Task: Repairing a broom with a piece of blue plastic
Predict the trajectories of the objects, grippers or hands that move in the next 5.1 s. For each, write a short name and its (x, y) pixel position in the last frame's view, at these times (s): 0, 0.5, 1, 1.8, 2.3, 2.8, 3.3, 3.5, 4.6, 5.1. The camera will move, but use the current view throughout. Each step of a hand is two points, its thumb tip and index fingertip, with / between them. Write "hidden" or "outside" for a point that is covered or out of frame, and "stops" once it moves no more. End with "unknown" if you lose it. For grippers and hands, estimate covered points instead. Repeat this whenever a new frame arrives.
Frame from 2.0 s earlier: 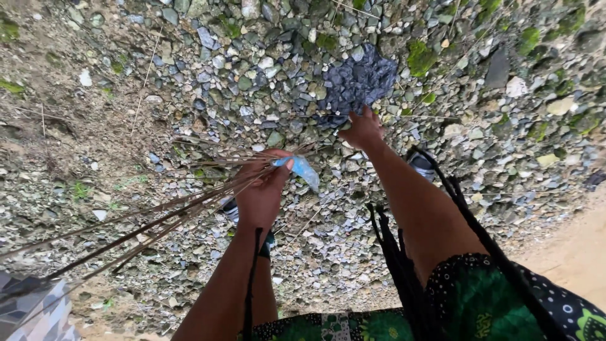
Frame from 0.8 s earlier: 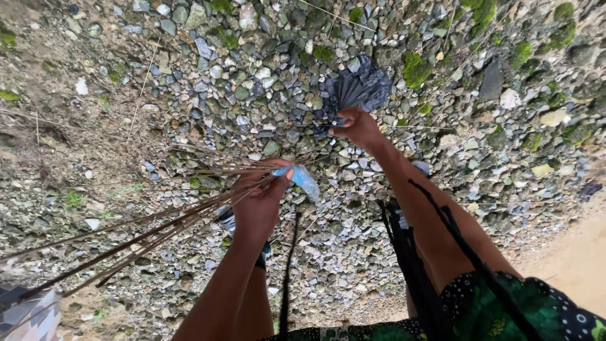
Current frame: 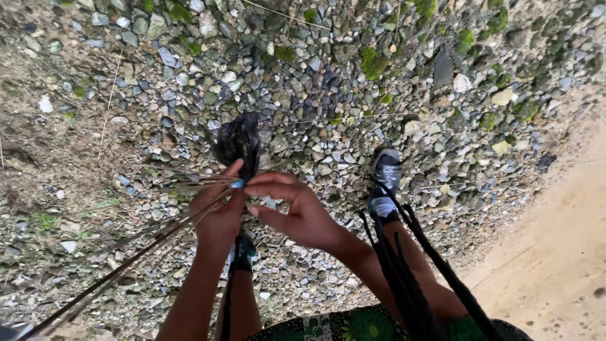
bundle of thin broom sticks: (170, 230) (186, 238) (203, 215) (202, 181) (163, 172) (167, 148) (156, 169) (152, 171) (91, 222) outside
piece of blue plastic: (239, 185) (284, 195) (295, 186) (302, 164) (269, 165) (262, 191) (254, 191) (254, 189) (249, 216) outside
crumpled black plastic bag: (239, 140) (281, 154) (292, 149) (299, 124) (267, 122) (260, 148) (246, 146) (248, 150) (241, 158) (256, 332)
single thin broom stick: (379, 116) (379, 116) (373, 117) (363, 119) (279, 160) hidden hidden hidden hidden hidden
left hand: (244, 186)/(237, 165) (265, 196)/(267, 181) (279, 186)/(279, 173) (286, 162)/(285, 151) (256, 161)/(251, 147) (253, 178)/(248, 168) (241, 178)/(234, 171) (240, 178)/(233, 171) (236, 211)/(226, 193) outside
right hand: (253, 212)/(244, 193) (304, 184)/(299, 176) (360, 114)/(376, 99) (358, 120)/(360, 119) (286, 175)/(275, 158) (279, 188)/(259, 175) (315, 156)/(307, 138) (327, 151)/(321, 134) (259, 237)/(250, 238) outside

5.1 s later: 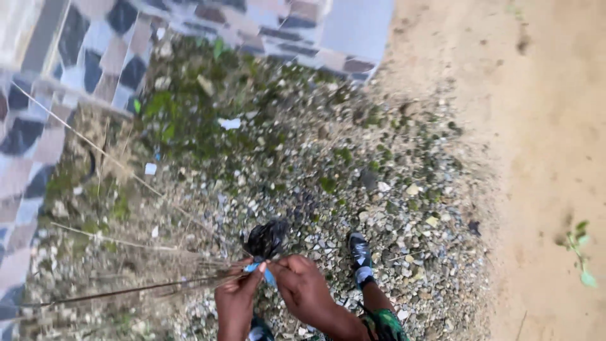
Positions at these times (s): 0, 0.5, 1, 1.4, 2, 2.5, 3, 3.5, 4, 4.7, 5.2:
bundle of thin broom sticks: (175, 275) (222, 253) (546, 235) outside (602, 330) outside outside outside outside outside outside
piece of blue plastic: (265, 273) (328, 267) (599, 294) outside outside outside outside outside outside outside outside
crumpled black plastic bag: (266, 239) (347, 235) (577, 252) outside outside outside outside outside outside outside outside
left hand: (261, 269)/(254, 261) (325, 266)/(314, 246) (546, 266)/(531, 245) outside (599, 332)/(576, 293) outside/(586, 340) outside outside outside outside outside
right hand: (279, 279)/(268, 266) (356, 339)/(375, 297) outside outside outside outside outside outside outside outside outside

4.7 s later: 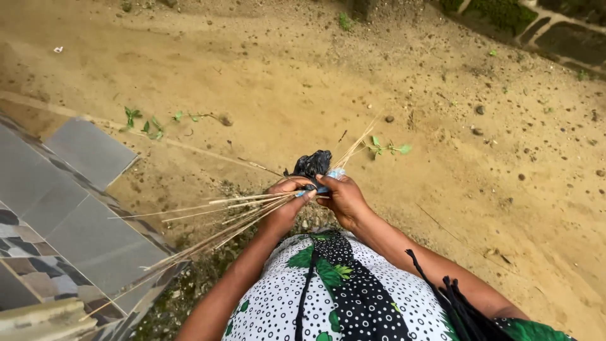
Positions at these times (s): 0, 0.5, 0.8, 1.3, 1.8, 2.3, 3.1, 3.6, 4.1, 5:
bundle of thin broom sticks: (241, 208) (217, 180) (227, 137) (243, 76) (260, 28) (279, 3) (343, 37) (340, 65) (335, 82) (335, 84)
piece of blue plastic: (327, 182) (298, 148) (296, 115) (305, 60) (322, 35) (327, 24) (377, 61) (368, 86) (357, 100) (355, 100)
crumpled black plastic bag: (312, 166) (286, 131) (285, 102) (298, 53) (315, 29) (324, 13) (377, 52) (369, 80) (358, 95) (356, 97)
green sprig with broad leaves: (386, 148) (386, 148) (386, 148) (386, 148) (386, 148) (386, 148) (386, 148) (386, 148) (386, 148) (383, 134)
left hand: (313, 192)/(311, 185) (284, 156)/(283, 151) (283, 117)/(281, 114) (294, 57)/(292, 57) (311, 29)/(309, 29) (320, 18)/(319, 17) (372, 57)/(371, 55) (363, 82)/(362, 81) (352, 97)/(352, 96) (351, 97)/(350, 97)
right hand: (321, 177)/(319, 181) (295, 146)/(295, 149) (295, 104)/(292, 113) (315, 52)/(302, 68) (335, 41)/(325, 47) (332, 45)/(328, 48) (374, 98)/(373, 99) (370, 138)/(369, 138) (361, 142)/(361, 146) (376, 135)/(375, 136)

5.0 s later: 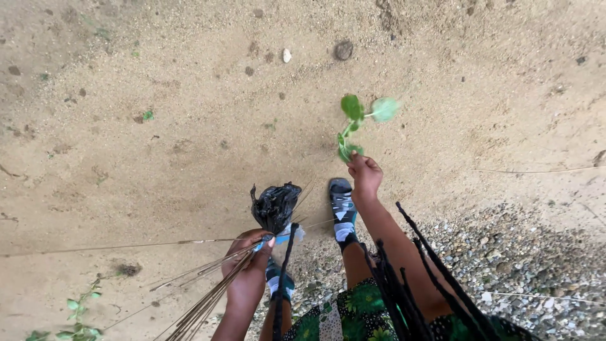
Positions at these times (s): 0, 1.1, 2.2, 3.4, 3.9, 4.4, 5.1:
bundle of thin broom sticks: (213, 279) outside outside outside outside outside outside
piece of blue plastic: (284, 235) outside outside outside outside outside outside
crumpled black plastic bag: (276, 207) outside outside outside outside outside outside
green sprig with broad leaves: (360, 120) (171, 337) outside outside outside outside outside
left hand: (272, 242)/(269, 238) outside outside outside outside outside outside
right hand: (355, 154)/(355, 159) outside outside outside outside outside outside

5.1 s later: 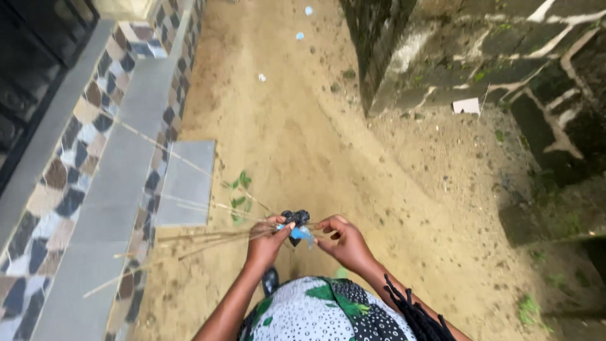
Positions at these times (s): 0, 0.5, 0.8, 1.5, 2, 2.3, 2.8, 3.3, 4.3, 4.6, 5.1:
bundle of thin broom sticks: (223, 227) (202, 171) (213, 152) (269, 95) (274, 66) (260, 38) (237, 23) outside outside outside outside
piece of blue plastic: (300, 234) (269, 173) (278, 152) (326, 89) (330, 68) (313, 43) (286, 24) outside outside outside outside
crumpled black plastic bag: (295, 220) (267, 160) (275, 143) (318, 84) (322, 64) (308, 41) (282, 22) outside outside outside outside
left hand: (292, 225)/(285, 223) (266, 170)/(262, 169) (276, 149)/(273, 152) (321, 89)/(317, 93) (326, 68)/(322, 71) (311, 44)/(307, 47) (284, 26)/(282, 28) outside outside outside outside
right hand: (317, 237)/(320, 225) (263, 178)/(267, 158) (274, 154)/(276, 137) (323, 88)/(323, 75) (327, 65)/(327, 57) (309, 39)/(311, 32) (282, 19)/(283, 12) outside outside outside outside

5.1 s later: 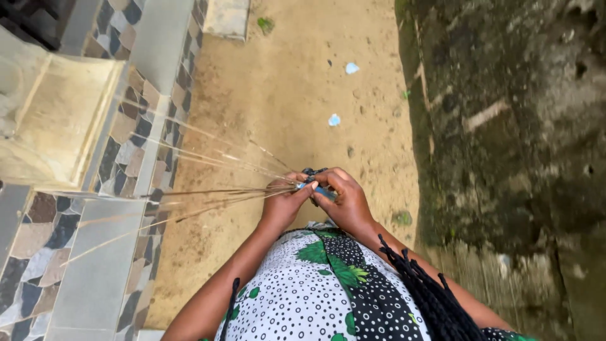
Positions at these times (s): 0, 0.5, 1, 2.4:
bundle of thin broom sticks: (237, 186) (266, 129) (264, 62) outside
piece of blue plastic: (321, 190) (342, 124) (334, 68) outside
crumpled black plastic bag: (312, 174) (330, 113) (326, 61) outside
left hand: (315, 185)/(311, 185) (333, 122)/(329, 123) (328, 68)/(326, 70) outside
right hand: (315, 191)/(316, 178) (337, 124)/(337, 111) (328, 62)/(331, 50) outside

